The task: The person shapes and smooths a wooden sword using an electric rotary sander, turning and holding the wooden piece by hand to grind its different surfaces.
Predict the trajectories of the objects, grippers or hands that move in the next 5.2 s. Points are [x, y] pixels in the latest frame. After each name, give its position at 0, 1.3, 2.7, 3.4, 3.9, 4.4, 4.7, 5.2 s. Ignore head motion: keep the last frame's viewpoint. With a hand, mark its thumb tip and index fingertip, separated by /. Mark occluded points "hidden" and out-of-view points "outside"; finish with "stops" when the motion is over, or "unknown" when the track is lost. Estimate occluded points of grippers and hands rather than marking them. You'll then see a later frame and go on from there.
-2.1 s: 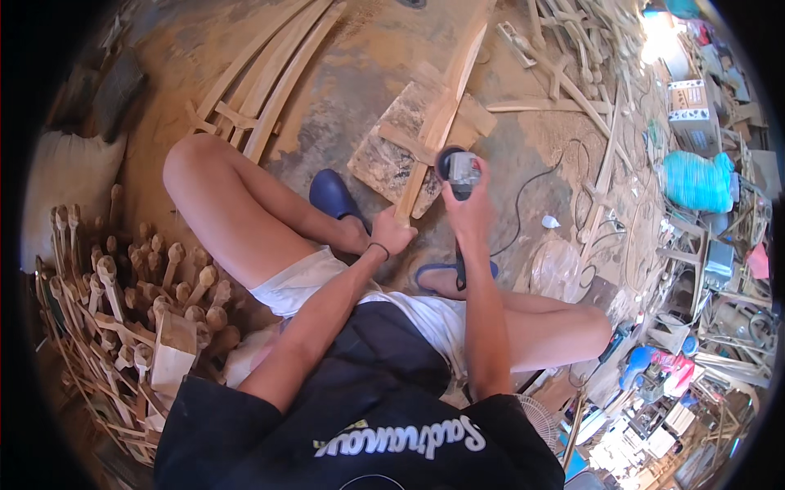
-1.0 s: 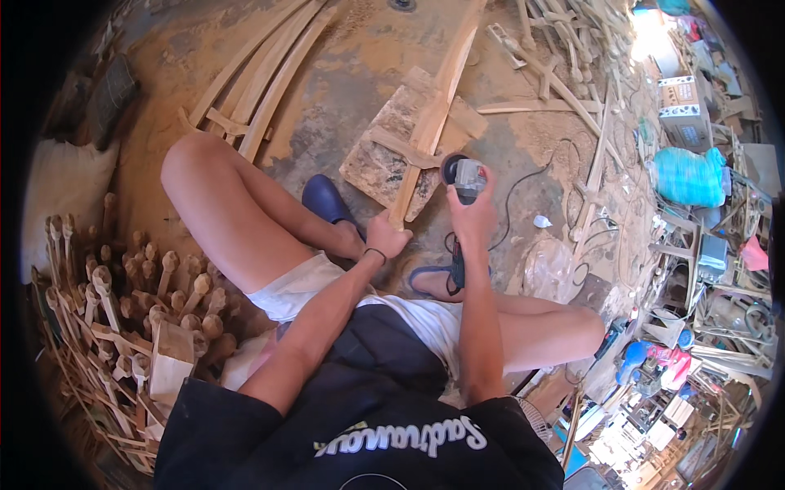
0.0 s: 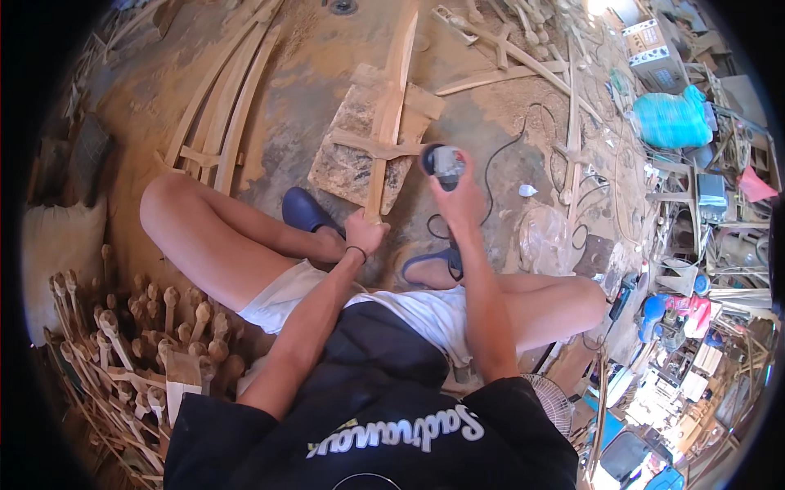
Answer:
wooden sword with crossguard: [389, 118] [374, 160] [374, 159] [375, 163] [367, 153] [364, 167] stops
gray corded rotary sander: [446, 169] [466, 184] [452, 183] [532, 174] [465, 195] [437, 202] [446, 195] [454, 182]
left hand: [385, 223]/[376, 217] [360, 295]/[348, 284] [355, 295]/[344, 286] [352, 306]/[376, 286] [357, 281]/[347, 277] stops
right hand: [432, 177]/[461, 147] [455, 204]/[467, 145] [441, 204]/[453, 146] [511, 183]/[543, 139] [452, 214]/[468, 155] [428, 227]/[438, 167] [435, 216]/[449, 160] [439, 203]/[455, 147]

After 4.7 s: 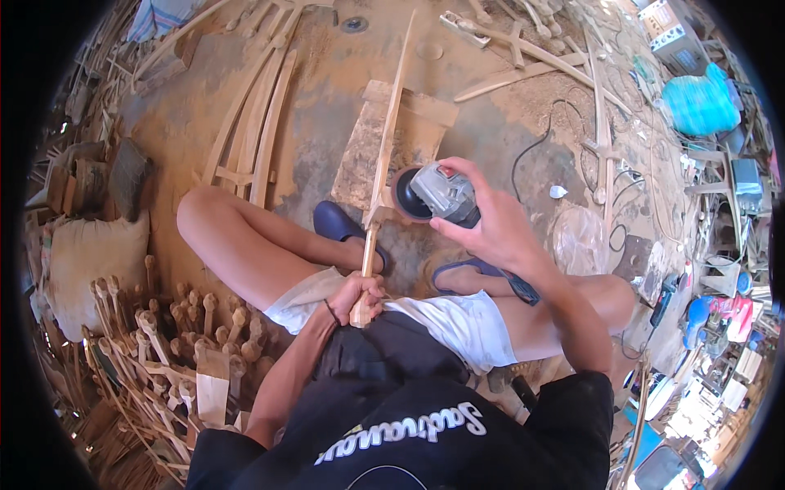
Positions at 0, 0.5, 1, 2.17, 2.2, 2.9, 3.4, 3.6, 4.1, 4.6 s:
wooden sword with crossguard: [380, 175] [380, 173] [380, 154] [502, 93] [502, 92] [495, 83] [489, 84] [483, 78] [478, 85] [483, 91]
gray corded rotary sander: [449, 198] [455, 185] [511, 164] [529, 146] [526, 143] [510, 130] [503, 125] [492, 125] [492, 124] [480, 121]
left hand: [379, 289]/[365, 286] [377, 290]/[365, 286] [365, 275]/[337, 218] [488, 208]/[497, 212] [487, 198]/[498, 211] [466, 173]/[472, 194] [453, 191]/[461, 202] [435, 182]/[447, 195] [423, 195]/[443, 207] [436, 204]/[433, 211]
right hand: [440, 220]/[450, 163] [441, 207]/[454, 149] [488, 178]/[520, 130] [502, 165]/[567, 115] [495, 164]/[560, 110] [479, 149]/[544, 92] [472, 147]/[531, 88] [466, 147]/[523, 86] [462, 145]/[519, 83] [456, 143]/[508, 81]

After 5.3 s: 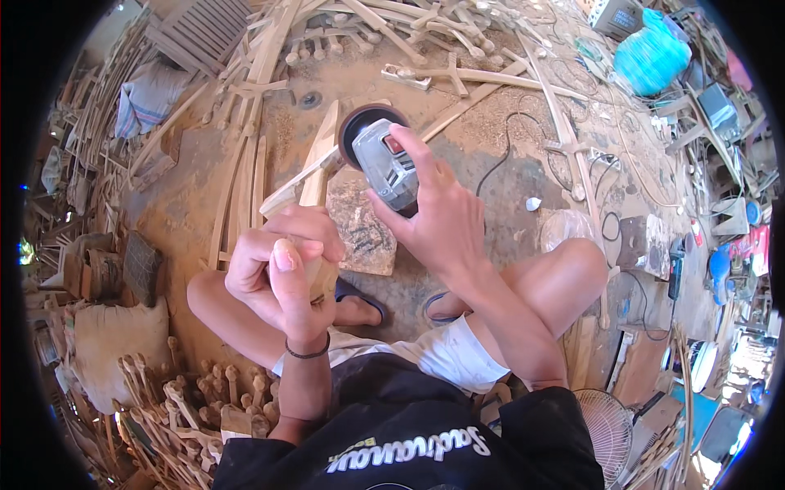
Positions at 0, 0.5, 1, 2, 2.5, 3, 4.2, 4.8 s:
wooden sword with crossguard: [319, 159] [311, 159] [312, 161] [280, 167] [276, 173] [282, 161] [276, 176] [282, 178]
gray corded rotary sander: [389, 167] [368, 171] [374, 163] [411, 136] [377, 162] [387, 147] [379, 166] [355, 180]
left hand: [290, 242]/[308, 248] [261, 235]/[283, 238] [255, 237]/[278, 238] [222, 245]/[245, 248] [256, 250]/[268, 260] [227, 246]/[250, 247] [307, 256]/[280, 252] [312, 255]/[289, 257]
right hand: [374, 196]/[397, 129] [366, 199]/[381, 133] [370, 194]/[385, 130] [389, 160]/[424, 98] [364, 190]/[388, 120] [373, 173]/[398, 106] [366, 193]/[392, 120] [346, 210]/[361, 138]

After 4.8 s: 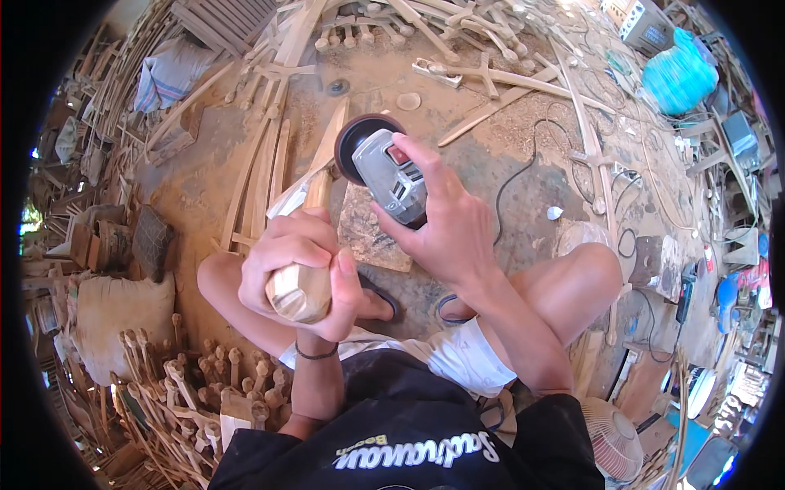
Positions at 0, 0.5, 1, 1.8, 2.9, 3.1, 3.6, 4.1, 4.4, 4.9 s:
gray corded rotary sander: [392, 175] [400, 172] [396, 173] [398, 167] [394, 165] [387, 173] [380, 179] [389, 174] [373, 180] [385, 173]
left hand: [347, 251]/[323, 251] [364, 260]/[339, 256] [340, 257]/[314, 254] [354, 258]/[322, 253] [362, 265]/[333, 260] [349, 260]/[319, 255] [345, 258]/[312, 253] [325, 258]/[294, 247] [323, 256]/[287, 245] [333, 246]/[301, 234]
right hand: [379, 204]/[404, 132] [381, 202]/[411, 129] [383, 206]/[403, 135] [385, 200]/[410, 130] [380, 197]/[405, 124] [379, 204]/[402, 133] [371, 212]/[393, 138] [383, 210]/[397, 142] [373, 214]/[386, 144] [379, 204]/[400, 138]

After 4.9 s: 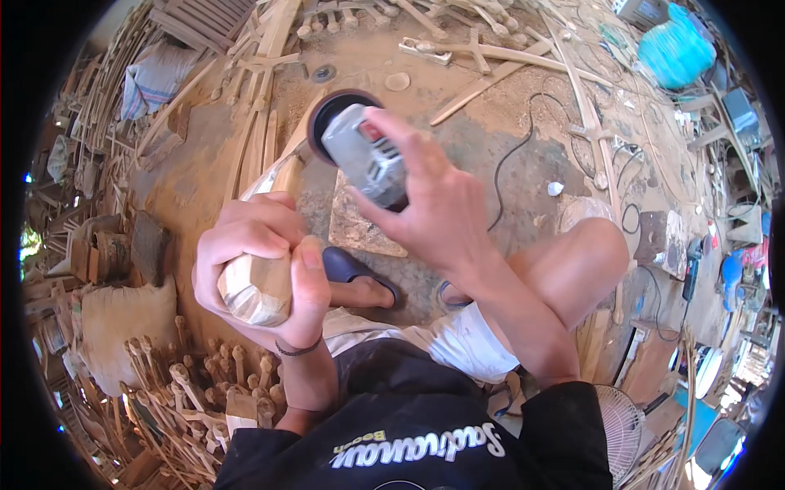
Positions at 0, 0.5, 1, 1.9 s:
wooden sword with crossguard: [293, 149] [283, 154] [274, 165] [284, 159]
gray corded rotary sander: [365, 156] [407, 129] [354, 161] [421, 125]
left hand: [306, 241]/[268, 232] [293, 242]/[256, 233] [294, 260]/[257, 256] [289, 258]/[246, 249]
right hand: [363, 189]/[379, 115] [395, 159]/[426, 85] [343, 195]/[361, 112] [402, 155]/[436, 83]

